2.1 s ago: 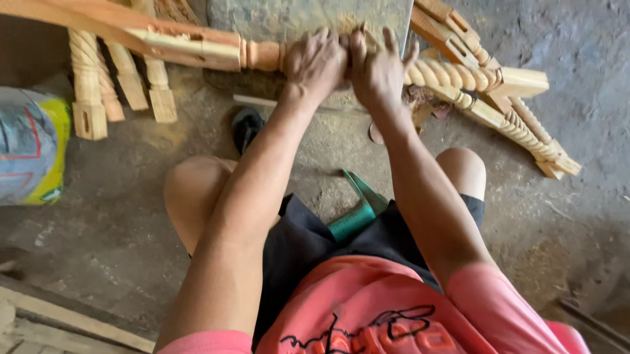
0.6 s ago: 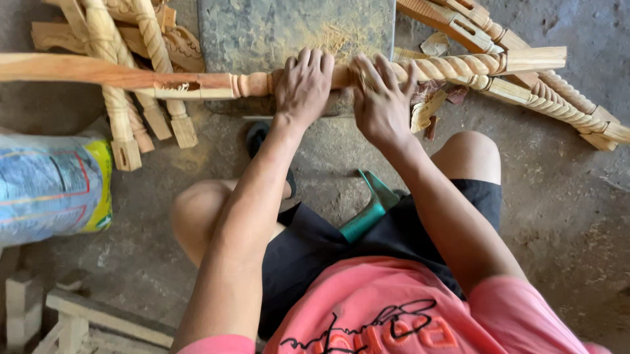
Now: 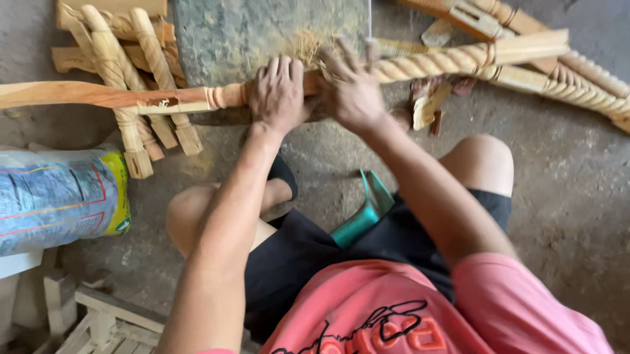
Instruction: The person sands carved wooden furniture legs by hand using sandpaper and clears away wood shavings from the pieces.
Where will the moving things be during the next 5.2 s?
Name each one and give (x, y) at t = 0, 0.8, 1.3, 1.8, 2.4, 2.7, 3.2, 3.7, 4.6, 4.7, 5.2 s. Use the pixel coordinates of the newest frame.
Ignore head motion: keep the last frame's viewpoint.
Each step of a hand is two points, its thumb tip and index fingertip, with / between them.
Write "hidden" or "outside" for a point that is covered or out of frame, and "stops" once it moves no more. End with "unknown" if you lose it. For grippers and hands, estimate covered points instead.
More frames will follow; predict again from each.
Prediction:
long carved wooden leg with spiral section: (271, 90) (272, 90) (273, 90) (271, 87) (268, 91) (269, 90) (270, 89) (261, 85) (278, 103) (268, 104) (268, 104)
worn reddish square of sandpaper: (333, 63) (331, 66) (330, 68) (360, 72) (423, 71) (350, 68) hidden hidden (604, 218) (592, 190) (375, 182)

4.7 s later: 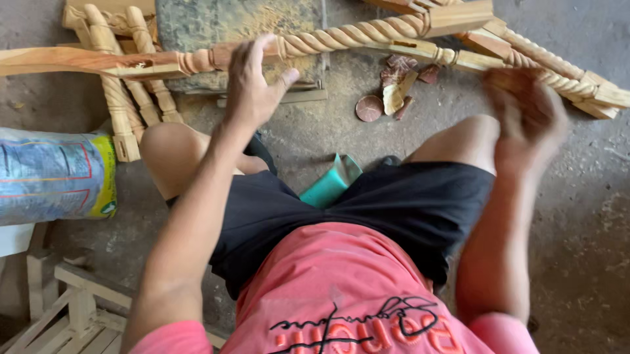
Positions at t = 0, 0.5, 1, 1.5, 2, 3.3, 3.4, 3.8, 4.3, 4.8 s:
worn reddish square of sandpaper: (512, 87) (327, 119) (319, 107) (320, 122) (338, 117) (343, 121) (334, 129) (338, 124) (359, 117) (376, 111)
curled cream-backed sandpaper scrap: (394, 97) (394, 97) (394, 97) (394, 97) (386, 102) hidden hidden hidden (391, 125) (397, 118)
small folded red sandpaper scrap: (404, 107) (404, 107) (404, 107) (404, 107) (404, 107) (404, 107) (404, 107) (404, 107) (404, 107) (404, 144)
left hand: (296, 75)/(270, 32) (319, 127)/(319, 128) (310, 113)/(305, 117) (318, 128)/(309, 127) (331, 118)/(325, 117) (338, 122)/(335, 110) (329, 129)/(324, 123) (331, 125)/(326, 119) (358, 119)/(349, 118) (373, 106)/(371, 112)
right hand: (510, 89)/(518, 73) (325, 119)/(327, 115) (411, 116)/(417, 84) (392, 110)/(398, 104) (395, 102)/(391, 103) (372, 57)/(384, 40) (372, 62)/(385, 41) (365, 107)/(372, 92) (396, 105)/(399, 105) (394, 130)/(401, 130)

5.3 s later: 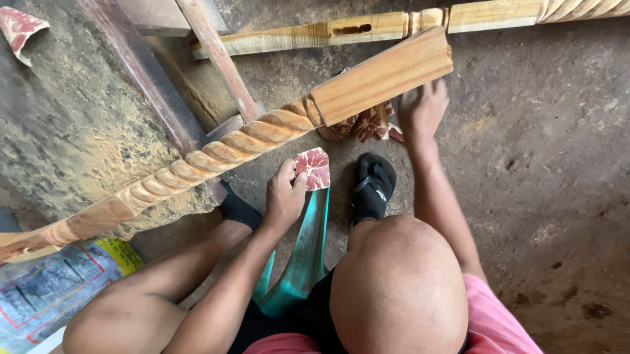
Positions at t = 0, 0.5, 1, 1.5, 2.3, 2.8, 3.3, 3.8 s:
worn reddish square of sandpaper: (312, 169) (304, 171) (298, 182) (224, 256) (231, 258) (237, 283) outside outside
dark red-brown sandpaper piece: hidden hidden hidden hidden (371, 115) (482, 191) outside outside
curled cream-backed sandpaper scrap: (384, 116) (380, 110) (377, 105) (371, 96) stops
left hand: (303, 175)/(300, 171) (294, 181)/(291, 175) (288, 191)/(282, 176) (219, 274)/(212, 262) (227, 272)/(221, 261) (225, 294)/(228, 293) outside outside
right hand: (404, 81)/(416, 76) (373, 88)/(375, 82) (373, 134)/(382, 129) (337, 125)/(349, 101) (379, 113)/(387, 110) (530, 213)/(517, 212) outside outside

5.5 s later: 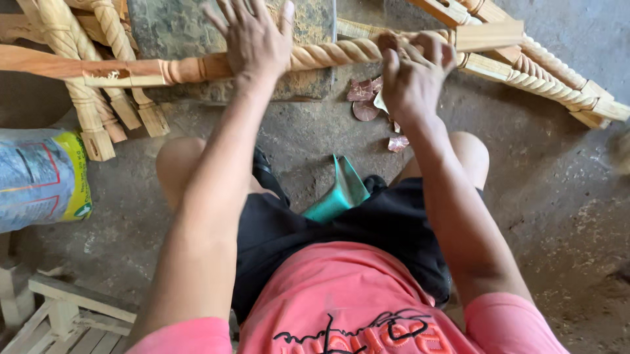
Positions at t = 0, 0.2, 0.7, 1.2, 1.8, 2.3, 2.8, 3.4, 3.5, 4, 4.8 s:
long carved wooden leg with spiral section: (241, 64) (239, 67) (240, 64) (245, 68) (244, 69) (236, 53) (235, 51) (243, 75) (243, 69) (245, 60) (238, 51)
worn reddish square of sandpaper: (399, 45) (351, 34) (368, 43) (342, 44) (309, 37) (343, 38) (303, 23) (320, 65) (302, 33) (328, 53) (346, 37)
dark red-brown sandpaper piece: (399, 45) (351, 34) (368, 43) (342, 44) (309, 37) (343, 38) (303, 23) (320, 65) (302, 33) (328, 53) (346, 37)
left hand: (285, 4)/outside (280, 11)/outside (274, 18)/outside (274, 16)/outside (269, 12)/outside (263, 5)/outside (263, 1)/outside (264, 8)/outside (266, 9)/outside (290, 17)/(270, 6) (280, 13)/(274, 26)
right hand: (388, 53)/(375, 45) (352, 40)/(345, 35) (360, 42)/(349, 35) (339, 55)/(334, 48) (320, 51)/(322, 57) (325, 47)/(321, 41) (307, 38)/(308, 56) (312, 70)/(306, 65) (309, 64)/(314, 67) (315, 67)/(313, 59) (330, 67)/(321, 50)

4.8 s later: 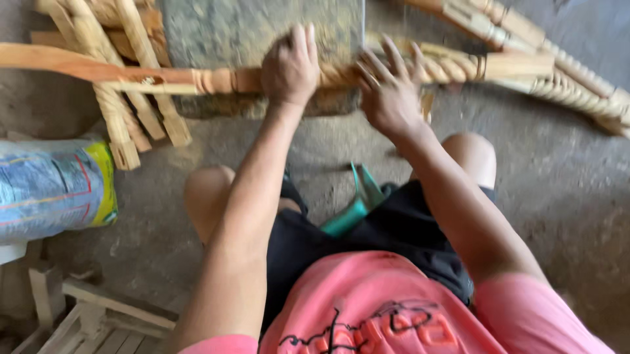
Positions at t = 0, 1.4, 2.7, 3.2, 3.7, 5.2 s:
long carved wooden leg with spiral section: (270, 80) (275, 89) (274, 88) (268, 85) (275, 91) (276, 96)
worn reddish square of sandpaper: (372, 71) (359, 81) (365, 75) (380, 72) (339, 71) (388, 110)
dark red-brown sandpaper piece: (372, 71) (359, 81) (365, 75) (380, 72) (339, 71) (388, 110)
left hand: (313, 47)/(305, 57) (315, 50)/(307, 56) (311, 46)/(304, 53) (308, 46)/(302, 51) (308, 41)/(302, 43) (309, 45)/(304, 51)
right hand: (355, 98)/(347, 80) (348, 94)/(347, 78) (355, 106)/(354, 86) (373, 77)/(364, 75) (345, 83)/(337, 90) (378, 113)/(370, 98)

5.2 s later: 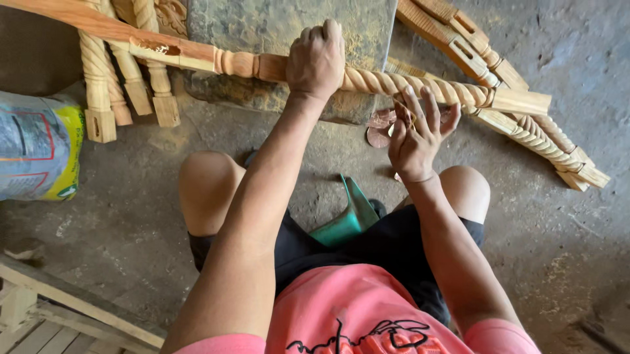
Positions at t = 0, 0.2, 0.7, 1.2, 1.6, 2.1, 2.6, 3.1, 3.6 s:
worn reddish square of sandpaper: (406, 106) (370, 56) (396, 76) (370, 55) (390, 75) (363, 55) (410, 98) (372, 51) (388, 61)
dark red-brown sandpaper piece: (406, 106) (370, 56) (396, 76) (370, 55) (390, 75) (363, 55) (410, 98) (372, 51) (388, 61)
right hand: (396, 108)/(390, 91) (368, 66)/(364, 58) (390, 86)/(378, 69) (369, 75)/(362, 78) (393, 78)/(378, 72) (365, 78)/(357, 70) (395, 99)/(386, 91) (403, 78)/(383, 70) (382, 63)/(374, 64)

